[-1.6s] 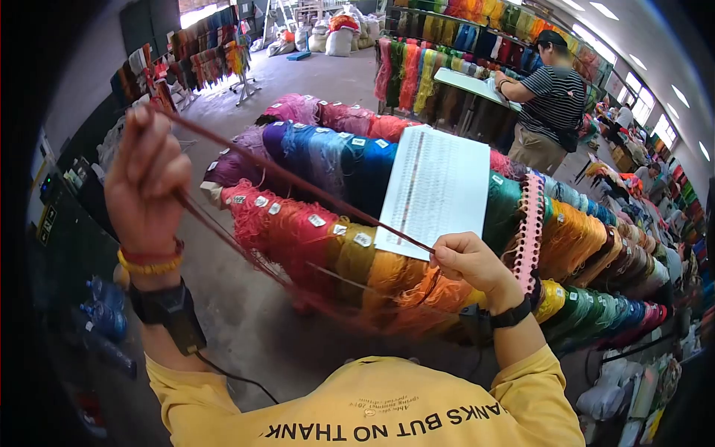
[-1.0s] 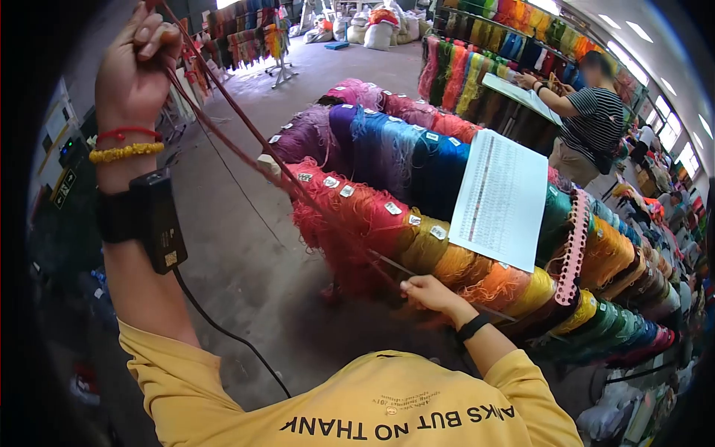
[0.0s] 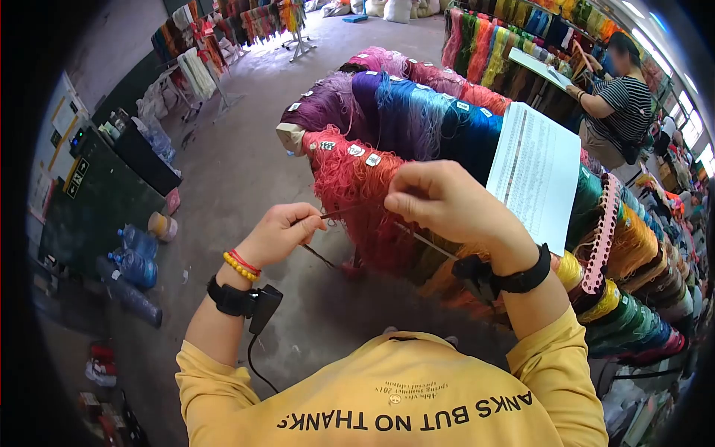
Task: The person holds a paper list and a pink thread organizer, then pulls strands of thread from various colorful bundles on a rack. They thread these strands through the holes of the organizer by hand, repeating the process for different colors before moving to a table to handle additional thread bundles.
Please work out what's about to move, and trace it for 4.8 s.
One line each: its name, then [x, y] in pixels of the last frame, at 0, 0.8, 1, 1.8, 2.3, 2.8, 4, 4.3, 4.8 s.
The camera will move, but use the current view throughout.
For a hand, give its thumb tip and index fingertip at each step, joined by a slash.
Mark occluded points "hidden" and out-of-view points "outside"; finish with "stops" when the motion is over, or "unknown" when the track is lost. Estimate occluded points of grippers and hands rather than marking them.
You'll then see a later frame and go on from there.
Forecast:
dark red thread strands: [352, 209] [438, 223] [458, 237] [601, 297] [590, 280] [596, 279] [585, 268] [581, 269] [600, 264]
left hand: [320, 220]/[321, 231] [429, 241]/[440, 216] [455, 239]/[461, 229] [580, 279]/[579, 280] [589, 278]/[586, 278] [595, 278]/[595, 274] [582, 264]/[579, 263] [577, 267]/[574, 263] [599, 249]/[596, 257]
right hand: [389, 200]/[397, 200] [445, 223]/[435, 232] [462, 243]/[455, 242] [619, 298]/[616, 296] [597, 283]/[596, 280] [602, 281]/[604, 278] [593, 281]/[595, 278] stops

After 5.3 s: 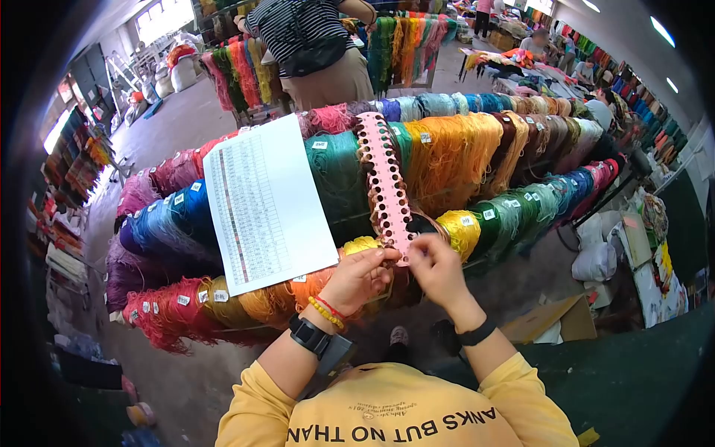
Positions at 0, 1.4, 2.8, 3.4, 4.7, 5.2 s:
pink thread organizer with brown threads: [385, 187] [374, 179] [356, 177] [360, 172] stops
dark red thread strands: [397, 263] [329, 298] [344, 277] stops
left hand: [383, 254]/[397, 254] [241, 329]/[247, 318] [266, 277]/[274, 264] [219, 254]/[214, 240] [252, 225]/[256, 218] [300, 168]/[303, 167]
right hand: [414, 252]/[417, 245] [403, 226]/[400, 220] [382, 223]/[387, 216] [409, 218]/[411, 212] [481, 191]/[478, 189] [549, 162]/[549, 163]

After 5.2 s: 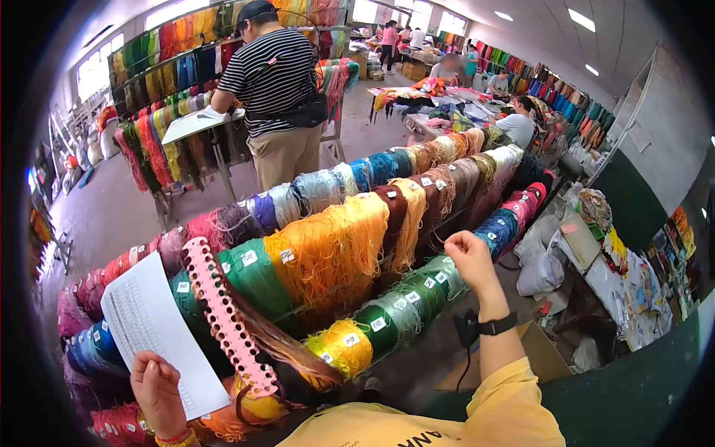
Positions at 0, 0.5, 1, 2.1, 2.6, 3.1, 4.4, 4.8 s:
light brown thread strands: hidden hidden hidden [438, 200] [443, 194] [463, 189] [341, 282] [219, 390]
left hand: [150, 359]/[153, 355] [384, 173]/[385, 173] [432, 183]/[420, 167] [426, 183]/[422, 170] [437, 186]/[432, 167] [437, 188]/[424, 169] [314, 288]/[321, 272] [198, 404]/[205, 400]
right hand: [446, 245]/[448, 243] [445, 189]/[446, 189] [441, 190]/[442, 190] [442, 191]/[440, 195] [448, 186]/[445, 191] [476, 190]/[473, 196] [366, 261]/[368, 275] [239, 372]/[240, 370]

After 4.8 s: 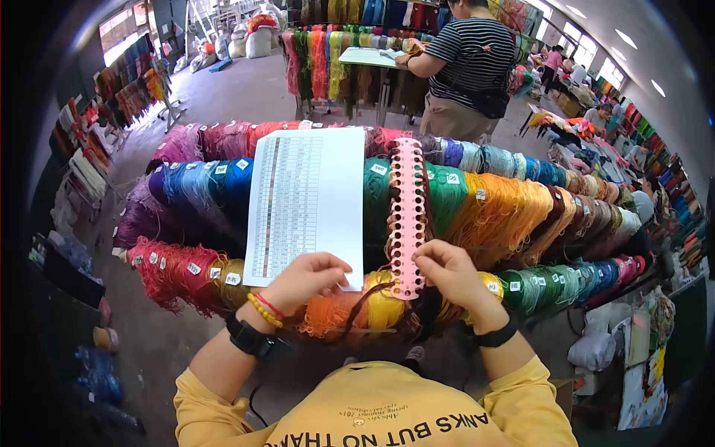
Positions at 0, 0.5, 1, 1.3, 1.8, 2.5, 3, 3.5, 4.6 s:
light brown thread strands: [382, 268] [396, 296] [411, 295] [418, 294] [421, 292] [414, 292] [392, 293] [379, 294] [380, 298]
left hand: [345, 273]/[352, 273] [388, 297]/[388, 296] [409, 297]/[409, 293] [414, 296]/[419, 290] [420, 294]/[424, 291] [412, 290]/[413, 293] [379, 286]/[383, 289] [359, 289]/[365, 291] [359, 300]/[365, 302]
right hand: [421, 259]/[419, 259] [410, 295]/[408, 292] [416, 295]/[420, 292] [422, 296]/[428, 297] [426, 296]/[433, 295] [417, 294]/[422, 297] [417, 302]/[423, 294] [416, 301]/[422, 296] [420, 297]/[424, 294]

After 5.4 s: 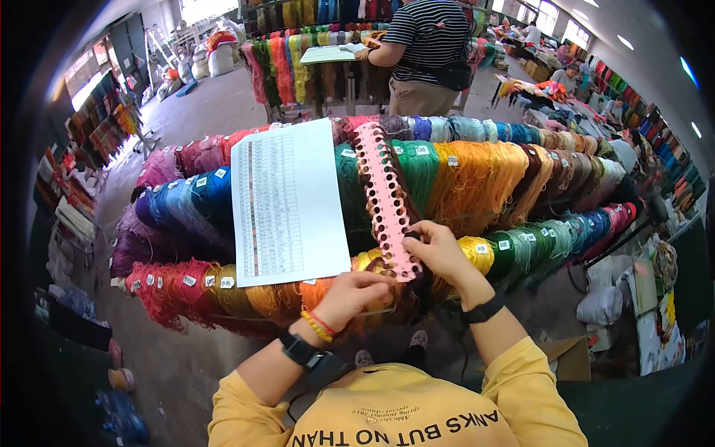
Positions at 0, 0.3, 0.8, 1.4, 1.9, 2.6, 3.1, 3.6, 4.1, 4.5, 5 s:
pink thread organizer with brown threads: [385, 201] [467, 195] [667, 222] [689, 257] [669, 282] [665, 238] [645, 219] [623, 193] [617, 175] [612, 169] [602, 150]
light brown thread strands: [378, 272] [359, 287] [518, 335] hidden hidden hidden hidden hidden hidden hidden hidden
left hand: [384, 283]/[391, 283] [273, 280]/[275, 297] [287, 287]/[288, 284] [656, 214]/[651, 219] [670, 254]/[665, 250] [661, 213]/[660, 217] [644, 196]/[644, 198] [619, 172]/[619, 174] [612, 156]/[613, 158] [607, 150]/[607, 152] [592, 130]/[593, 132]
right hand: [407, 240]/[409, 235] [475, 234]/[471, 226] [662, 277]/[659, 266] [687, 279]/[686, 271] [671, 299]/[669, 301] [670, 248]/[669, 248] [662, 225]/[661, 227] [648, 219]/[648, 224] [645, 230]/[646, 234] [647, 229]/[647, 235] [648, 216]/[649, 223]

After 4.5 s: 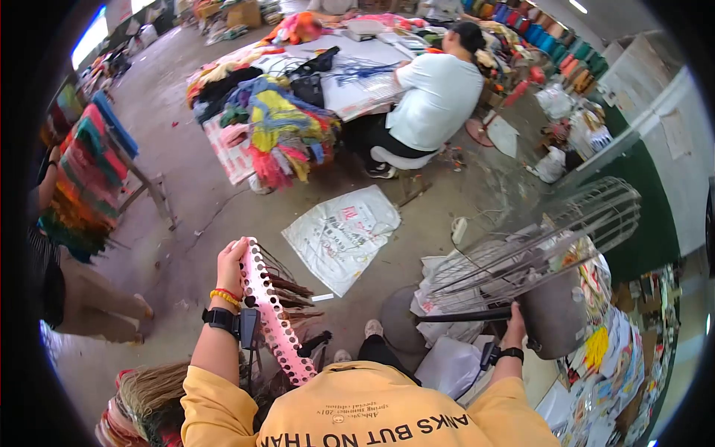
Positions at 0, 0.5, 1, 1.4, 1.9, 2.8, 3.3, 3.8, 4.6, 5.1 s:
pink thread organizer with brown threads: [273, 316] [211, 271] [165, 302] [153, 345] [189, 304] [140, 153] [140, 101] [151, 71] [171, 54] [179, 54]
black standing fan: [542, 285] [554, 267] hidden hidden hidden hidden hidden hidden hidden hidden
left hand: [243, 239]/[248, 245] [169, 215]/[174, 219] [131, 273]/[136, 275] [140, 343]/[151, 344] [153, 275]/[161, 278] [113, 155]/[119, 157] [119, 111]/[120, 113] [134, 82]/[136, 82] [166, 54]/[167, 55] [175, 53]/[176, 54]
right hand: [515, 305]/[518, 304] [513, 290]/[519, 298] [319, 298]/[326, 298] [290, 311]/[294, 308] [255, 259]/[259, 257] [154, 150]/[162, 149] [146, 97]/[153, 96] [155, 67]/[160, 68] [174, 51]/[176, 54] [212, 54]/[215, 55]

